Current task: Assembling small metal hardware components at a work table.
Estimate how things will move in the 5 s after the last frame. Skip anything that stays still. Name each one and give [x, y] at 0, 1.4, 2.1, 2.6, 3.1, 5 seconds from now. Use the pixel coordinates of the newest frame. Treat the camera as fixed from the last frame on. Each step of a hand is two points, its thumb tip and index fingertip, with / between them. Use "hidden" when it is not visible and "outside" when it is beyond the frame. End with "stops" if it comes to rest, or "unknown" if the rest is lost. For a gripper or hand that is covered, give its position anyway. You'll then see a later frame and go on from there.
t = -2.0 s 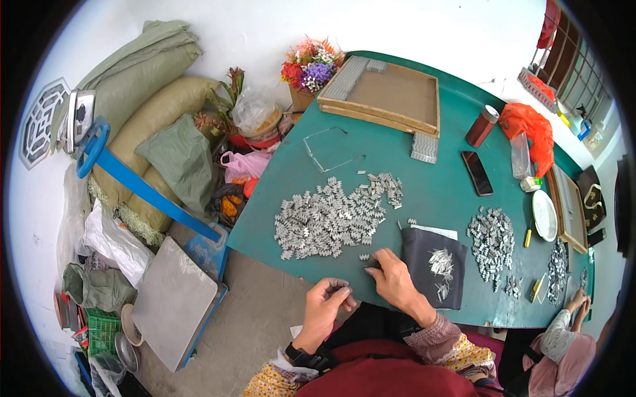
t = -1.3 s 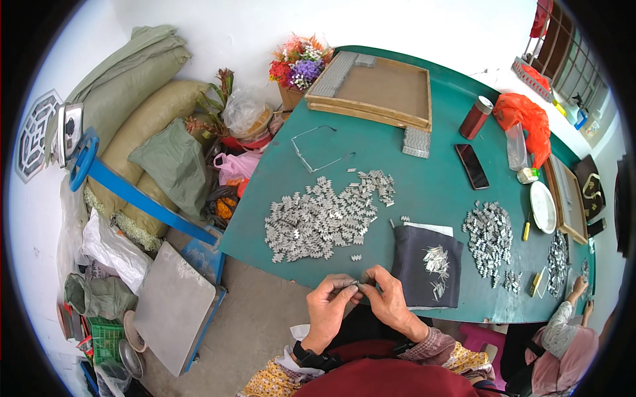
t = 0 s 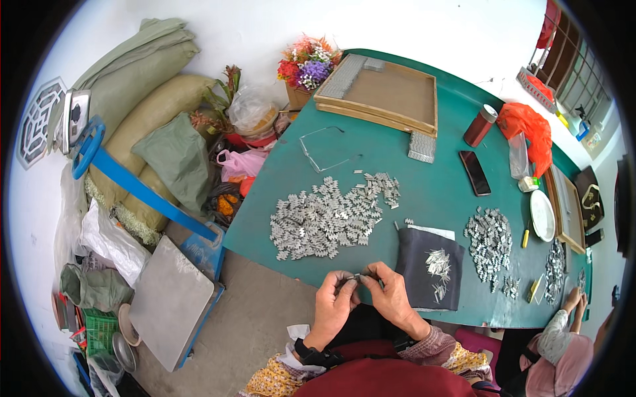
metal link band: [349, 279] [321, 292] [327, 291] [339, 279] [348, 285] [359, 284]
left hand: [352, 281]/[353, 280] [326, 291]/[329, 289] [333, 289]/[336, 287] [341, 280]/[343, 280] [348, 284]/[348, 283] [361, 286]/[363, 282]
right hand: [364, 279]/[367, 273] [337, 263]/[345, 260] [356, 255]/[355, 252] [355, 276]/[356, 271] [361, 284]/[363, 279] [372, 286]/[375, 282]

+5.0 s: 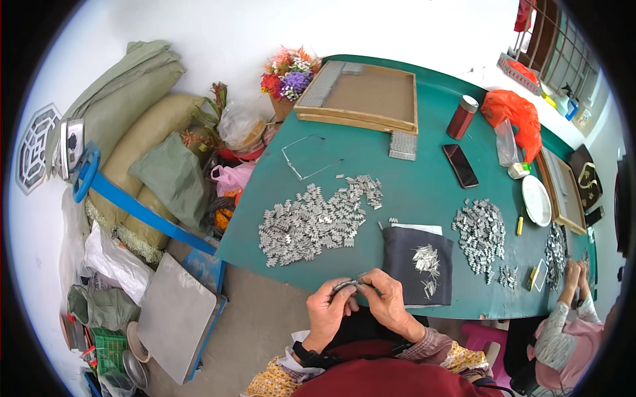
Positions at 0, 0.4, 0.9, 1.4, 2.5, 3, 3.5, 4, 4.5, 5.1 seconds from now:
metal link band: [347, 285] [356, 285] [360, 285] [361, 286] [359, 290] [362, 290] [369, 294] [377, 296] [383, 296] [385, 296]
left hand: [349, 287]/[351, 283] [361, 287]/[363, 286] [364, 286]/[365, 285] [369, 287]/[369, 288] [367, 291]/[367, 292] [371, 291]/[370, 292] [377, 295]/[377, 294] [385, 298]/[383, 296] stops
right hand: [360, 286]/[363, 282] [372, 288]/[372, 283] [381, 294]/[379, 285] [405, 295]/[409, 280] [418, 274]/[408, 263] [412, 290]/[414, 283] [414, 285]/[414, 283] [413, 280]/[416, 277] [409, 285]/[412, 282] unknown

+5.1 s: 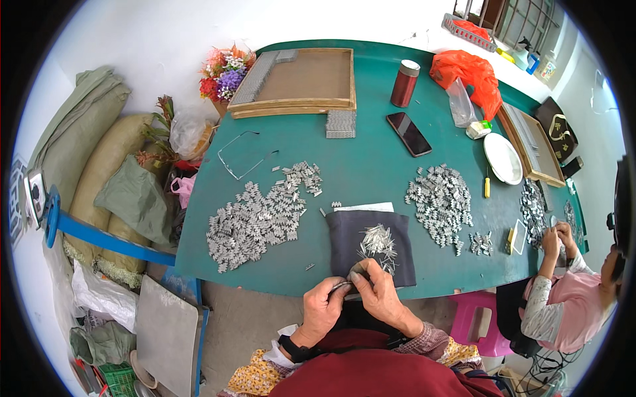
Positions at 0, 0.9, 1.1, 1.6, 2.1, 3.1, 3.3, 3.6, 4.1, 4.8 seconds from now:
metal link band: [341, 285] [350, 294] [351, 291] [352, 290] [352, 289] [352, 291] [351, 292] [343, 289] [340, 290] [350, 293]
left hand: [346, 287]/[343, 283] [353, 291]/[353, 287] [353, 292]/[352, 288] [354, 291]/[354, 291] [356, 291]/[357, 291] [356, 292]/[357, 293] [356, 293]/[355, 295] [351, 291]/[351, 292] [348, 292]/[349, 292] [354, 296]/[355, 295]

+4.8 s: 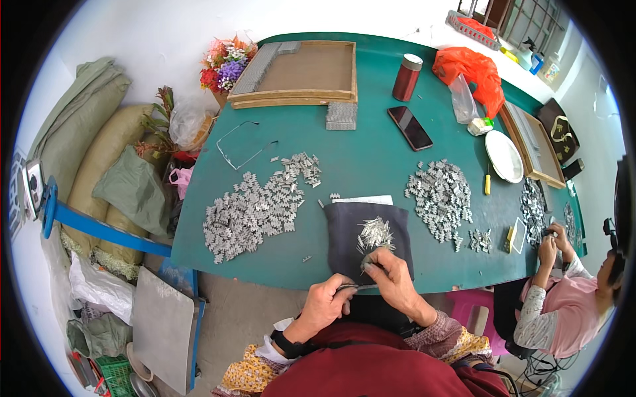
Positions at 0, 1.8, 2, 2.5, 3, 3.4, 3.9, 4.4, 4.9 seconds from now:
thin metal pin: hidden [358, 246] [354, 264] [349, 279] hidden hidden hidden hidden hidden
right hand: [368, 269]/[368, 265] [368, 252]/[363, 247] [363, 261]/[363, 254] [358, 278]/[355, 271] [359, 278]/[354, 272] [355, 283]/[350, 274] [358, 281]/[352, 271] [352, 284]/[347, 276] [356, 284]/[348, 271]

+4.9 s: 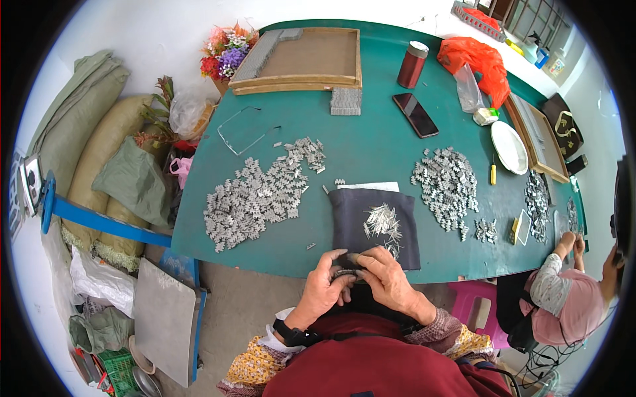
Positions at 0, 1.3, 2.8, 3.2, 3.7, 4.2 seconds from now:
left hand: [349, 276]/[344, 253] [349, 278]/[351, 278] [355, 280]/[357, 281] stops
right hand: [361, 273]/[353, 259] [365, 286]/[351, 269] [372, 260]/[364, 252] [370, 269]/[363, 260] [374, 272]/[363, 263] [369, 279]/[362, 268]

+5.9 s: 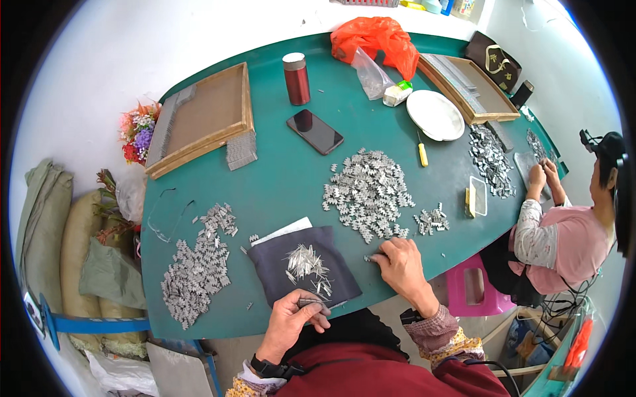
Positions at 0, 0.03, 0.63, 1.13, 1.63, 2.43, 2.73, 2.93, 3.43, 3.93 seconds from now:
metal link band: [312, 303] [312, 303] [307, 302] [319, 291] [324, 290] [323, 290] [325, 293] [325, 294] [325, 295] [319, 296]
small zigzag metal link: [368, 258] [368, 258] [366, 255] [335, 288] [337, 287] hidden hidden hidden hidden hidden
small zigzag metal link: hidden hidden [403, 238] [403, 238] [403, 238] [383, 260] [378, 267] [350, 285] [338, 295] hidden
left hand: [317, 307]/[322, 303] [317, 307]/[322, 303] [315, 304]/[319, 301] [326, 294]/[329, 290] [328, 292]/[330, 291] [331, 292]/[334, 289] [333, 296]/[335, 292] [335, 295]/[337, 290] [332, 298]/[335, 292] [330, 298]/[334, 295]
right hand: [377, 255]/[384, 254] [378, 254]/[385, 253] [363, 258]/[370, 252] [338, 293]/[336, 285] [347, 292]/[345, 284] [386, 265]/[387, 261] [380, 268]/[381, 261] [358, 286]/[360, 280] [343, 296]/[343, 291] [380, 267]/[380, 261]

